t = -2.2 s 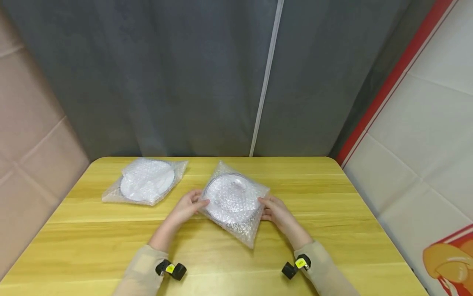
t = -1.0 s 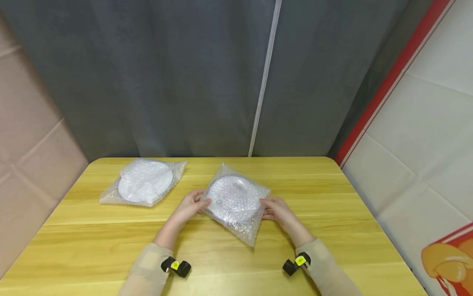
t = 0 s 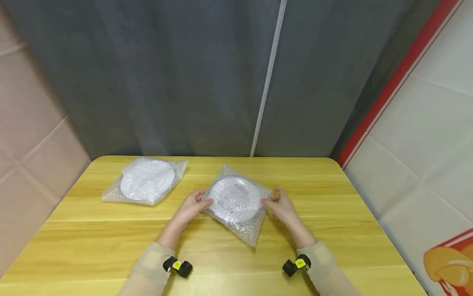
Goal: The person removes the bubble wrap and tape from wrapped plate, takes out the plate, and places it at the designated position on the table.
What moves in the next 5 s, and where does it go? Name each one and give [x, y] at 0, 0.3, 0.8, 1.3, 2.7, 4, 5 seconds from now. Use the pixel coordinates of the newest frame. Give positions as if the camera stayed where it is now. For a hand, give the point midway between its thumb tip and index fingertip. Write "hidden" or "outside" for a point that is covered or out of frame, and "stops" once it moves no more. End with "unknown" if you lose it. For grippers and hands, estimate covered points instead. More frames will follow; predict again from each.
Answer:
right hand: [269, 195] [266, 188] [249, 192] [232, 202] [223, 222] [229, 224] [239, 201]

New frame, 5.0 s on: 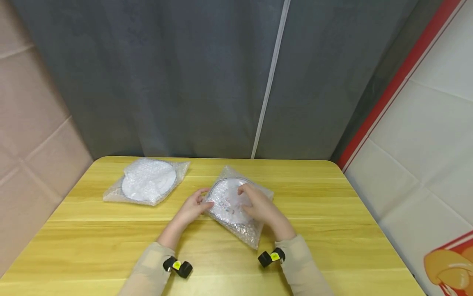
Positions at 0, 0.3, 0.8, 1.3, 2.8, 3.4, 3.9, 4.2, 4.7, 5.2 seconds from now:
clear bubble wrap sheet: [238, 206] [238, 205] [239, 205] [241, 201] [239, 196] [240, 197] [240, 197] [242, 200] [241, 201] [239, 202]
left hand: [211, 197] [210, 197] [208, 194] [205, 190] [184, 185] [182, 189] [181, 194] [183, 195] [184, 197] [185, 202]
right hand: [239, 202] [252, 198] [268, 190] [274, 179] [288, 182] [291, 189] [292, 193] [291, 195] [290, 200] [289, 202]

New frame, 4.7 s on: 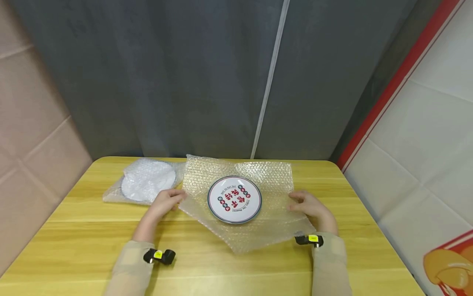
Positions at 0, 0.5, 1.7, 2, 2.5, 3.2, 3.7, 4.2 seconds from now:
left hand: [183, 195] [184, 200] [188, 208] [188, 207] [191, 208] [195, 215] stops
right hand: [290, 203] [289, 205] [289, 210] [289, 210] [288, 211] [281, 217] [271, 201] [264, 199]

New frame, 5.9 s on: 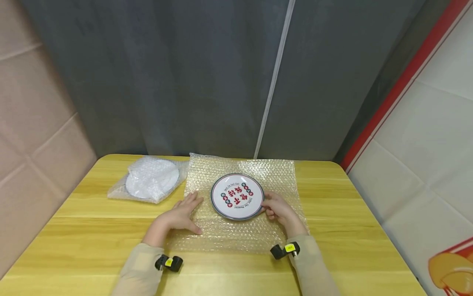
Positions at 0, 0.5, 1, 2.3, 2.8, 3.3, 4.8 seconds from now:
white plate with red characters and blue rim: [237, 197] [239, 195] [243, 189] [275, 178] [285, 176] [298, 176] [321, 182]
right hand: [260, 201] [261, 200] [267, 196] [297, 189] [306, 189] [317, 191] [337, 200]

